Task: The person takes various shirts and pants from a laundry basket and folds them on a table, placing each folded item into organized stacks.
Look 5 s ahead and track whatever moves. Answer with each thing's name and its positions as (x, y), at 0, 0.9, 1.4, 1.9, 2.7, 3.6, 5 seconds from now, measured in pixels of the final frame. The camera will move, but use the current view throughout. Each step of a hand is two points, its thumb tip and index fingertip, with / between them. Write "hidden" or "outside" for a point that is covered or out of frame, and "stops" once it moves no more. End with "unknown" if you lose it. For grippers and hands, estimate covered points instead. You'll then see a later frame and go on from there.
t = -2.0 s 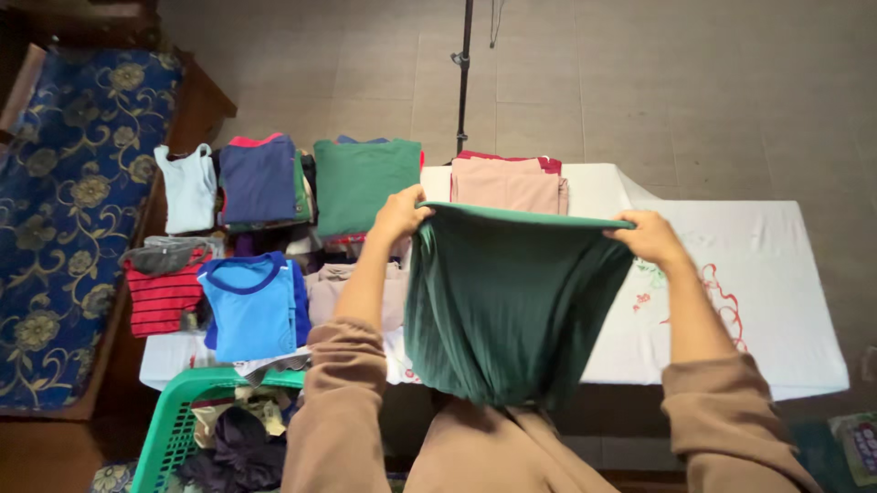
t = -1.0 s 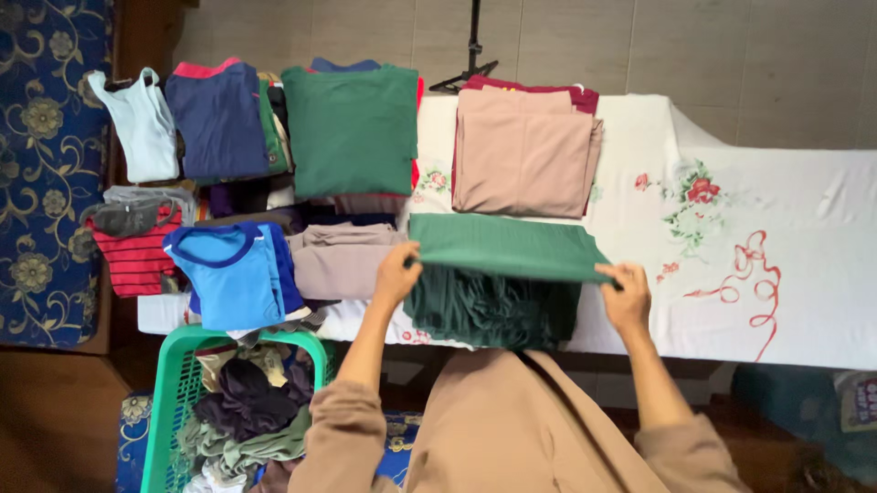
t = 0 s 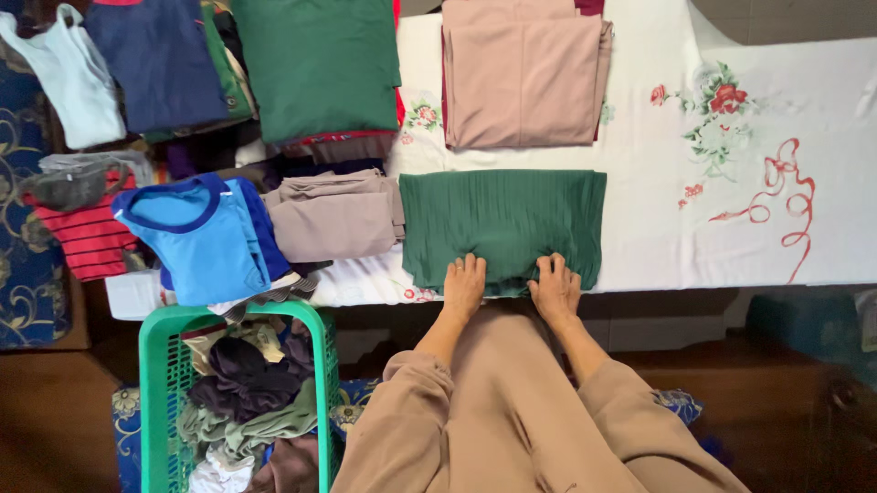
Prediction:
dark green pants: (503, 229) (500, 243) (515, 248) (542, 247) (526, 245) (514, 243) (513, 239)
left hand: (474, 282)/(477, 269) (430, 265)/(395, 253) (446, 281)/(433, 263) (512, 299)/(507, 267) (555, 272)/(556, 239) (522, 232)/(519, 228) (499, 297)/(488, 281)
right hand: (530, 288)/(538, 267) (481, 279)/(494, 243) (457, 258)/(464, 243) (495, 231)/(512, 227) (557, 261)/(585, 256) (520, 287)/(514, 272) (500, 311)/(481, 268)

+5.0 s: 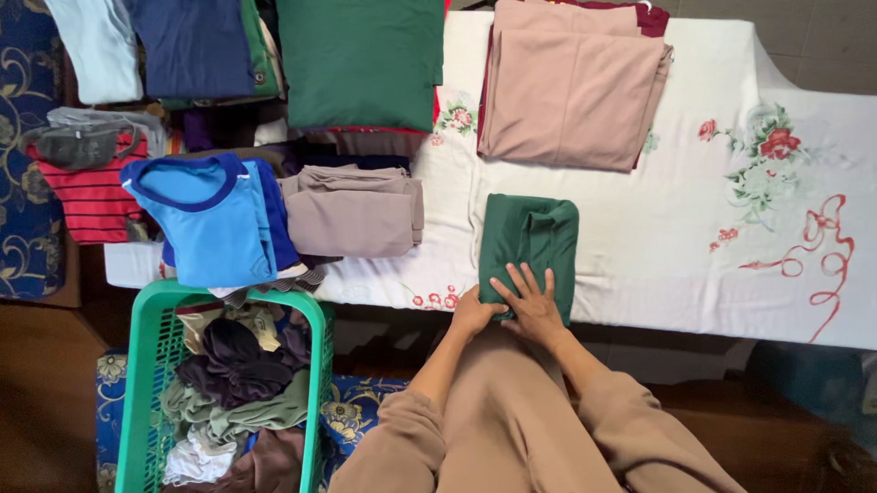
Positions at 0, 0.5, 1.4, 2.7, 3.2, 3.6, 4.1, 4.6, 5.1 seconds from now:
dark green pants: (528, 253) (521, 239) (466, 278) (350, 311) (274, 285) (212, 267) (181, 284) (321, 270) (324, 261)
left hand: (505, 311)/(495, 292) (503, 279)/(502, 280) (404, 301)/(425, 275) (302, 315)/(321, 298) (257, 313)/(265, 298) (223, 302)/(231, 291) (213, 311)/(221, 296) (274, 270)/(267, 238) (303, 239)/(277, 216)
right hand: (504, 324)/(491, 280) (527, 290)/(508, 252) (507, 260)/(485, 252) (388, 288)/(384, 285) (281, 261)/(289, 250) (189, 228)/(192, 201) (146, 262)/(157, 236) (361, 245)/(377, 220) (347, 259)/(351, 214)

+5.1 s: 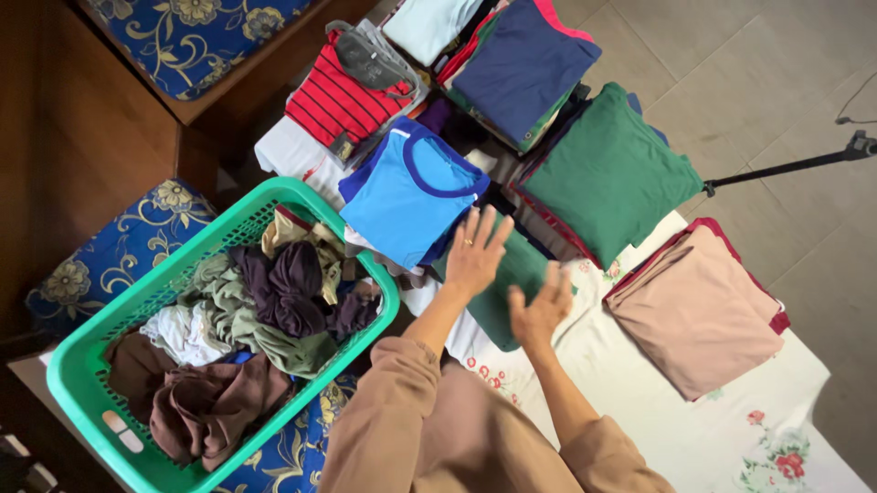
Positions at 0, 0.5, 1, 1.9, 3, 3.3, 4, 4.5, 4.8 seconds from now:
folded blue shirts: (411, 192) (411, 192) (440, 210) (458, 198) (436, 195) (415, 124) (394, 123) (401, 125) (379, 112)
left hand: (497, 252)/(504, 224) (453, 248)/(449, 226) (377, 225)/(373, 229) (394, 223)/(398, 215) (382, 176)/(413, 172) (338, 126)/(365, 129) (327, 112)/(309, 112) (331, 124)/(305, 135) (383, 122)/(360, 96)
right hand: (512, 291)/(554, 267) (467, 271)/(489, 244) (374, 255)/(390, 218) (386, 245)/(408, 199) (430, 189)/(451, 178) (409, 116)/(422, 107) (386, 165)/(398, 161) (395, 181)/(389, 178) (399, 190)/(414, 184)

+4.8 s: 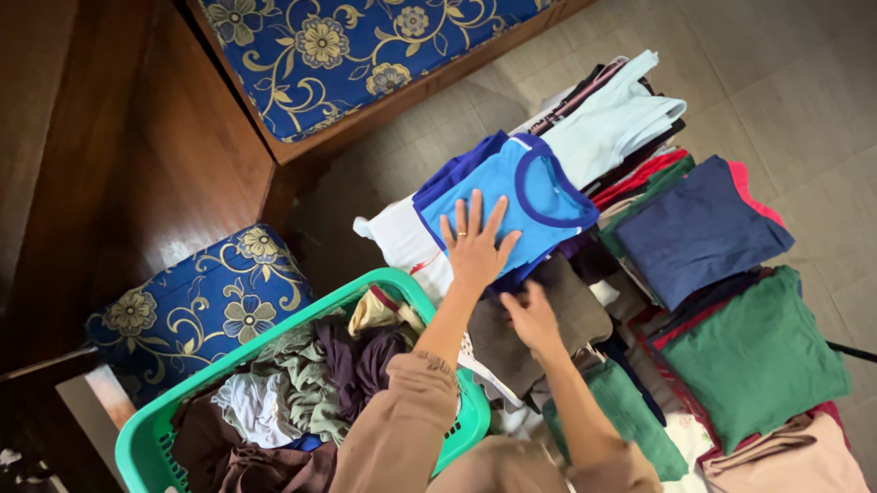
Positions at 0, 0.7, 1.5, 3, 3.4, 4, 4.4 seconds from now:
dark green pants: (625, 418) (625, 418) outside outside (562, 470) (553, 386) (545, 369)
folded blue shirts: (504, 208) (483, 215) stops
left hand: (519, 232)/(503, 199) (547, 357)/(543, 325) (583, 464)/(560, 443) (527, 381)/(533, 385) (484, 373)/(498, 374) (527, 319)/(513, 297) (513, 359)/(501, 312)
right hand: (507, 295)/(517, 284) (564, 325)/(593, 299) (604, 441)/(640, 412) (586, 423)/(575, 405) (543, 440)/(534, 408) (535, 374)/(535, 355) (550, 370)/(531, 354)

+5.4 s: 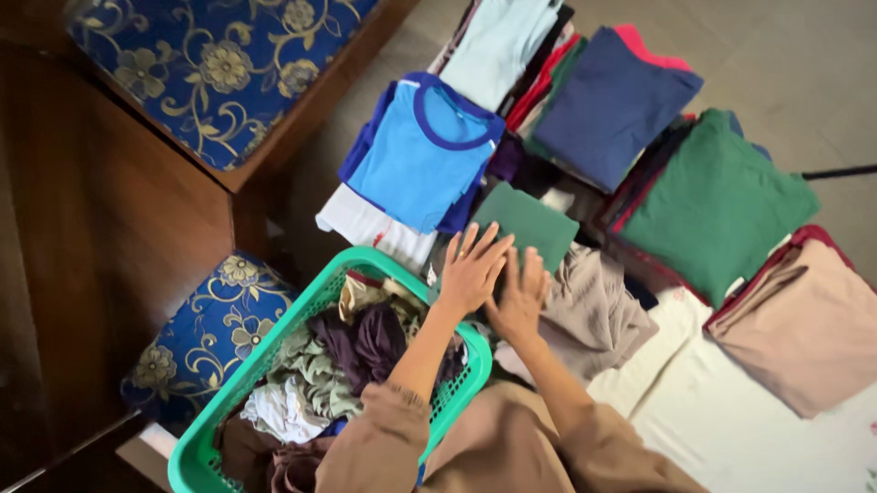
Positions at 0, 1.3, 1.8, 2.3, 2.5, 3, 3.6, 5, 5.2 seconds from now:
folded mauve garment: (586, 315) (584, 320) (589, 325) (584, 317) (586, 316) (589, 306) (599, 301) stops
left hand: (499, 263)/(505, 240) (527, 372)/(507, 352) (537, 368)/(520, 353) (542, 342)/(541, 339) (540, 333)/(543, 337) (554, 332)/(556, 333) (586, 266)/(591, 272) (587, 300)/(589, 270) (578, 311)/(574, 281)
right hand: (486, 285)/(521, 254) (587, 375)/(596, 352) (563, 384)/(560, 355) (585, 313)/(597, 315) (608, 329)/(612, 331) (581, 294)/(588, 271) (636, 303)/(643, 289) (573, 330)/(600, 290) (584, 336)/(607, 293)

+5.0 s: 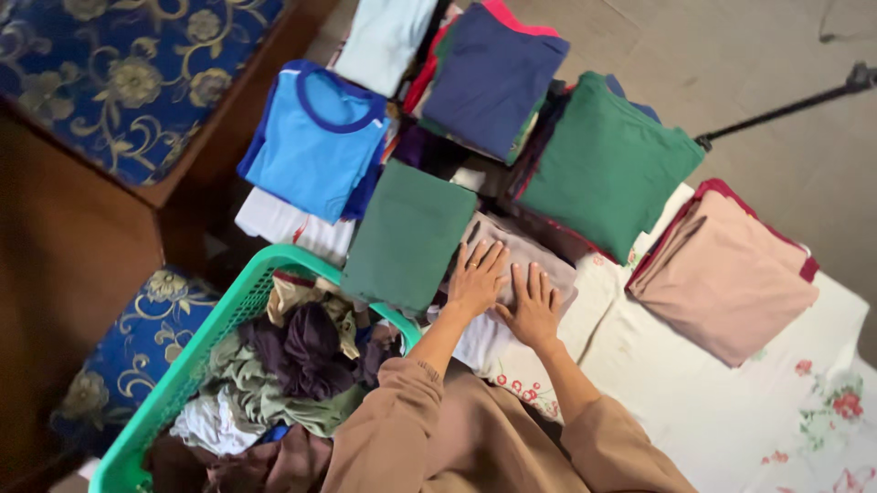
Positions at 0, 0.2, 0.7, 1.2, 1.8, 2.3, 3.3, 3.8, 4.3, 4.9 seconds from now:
white garment: (217, 423) (217, 423) (217, 423) (217, 423) (220, 381) outside (210, 445) stops
dark purple garment: (302, 348) (302, 348) (302, 348) (302, 348) (302, 320) (285, 340) (307, 403) (278, 436) (258, 425) (267, 420)
pale yellow garment with red trim: (308, 300) (308, 300) (308, 300) (308, 300) (308, 300) (308, 300) (294, 319) (270, 344) (279, 322) (279, 322)
small royal blue garment: (275, 433) (275, 433) (275, 433) (275, 433) (275, 433) (275, 433) (275, 433) (275, 433) (343, 318) (313, 360)
left hand: (504, 277)/(504, 248) (495, 289)/(489, 260) (397, 370)/(370, 356) (354, 376)/(330, 373) (258, 381)/(260, 384) outside (311, 398)/(307, 387) (270, 422)/(255, 415) (312, 364)/(271, 350) (288, 349)/(260, 344)
right hand: (496, 308)/(517, 267) (506, 314)/(523, 268) (428, 357)/(419, 313) (377, 353)/(357, 320) (358, 333)/(350, 301) (323, 322)/(318, 327) (315, 327)/(320, 319) (330, 343)/(323, 344) (400, 309)/(406, 285) (367, 319)/(353, 269)

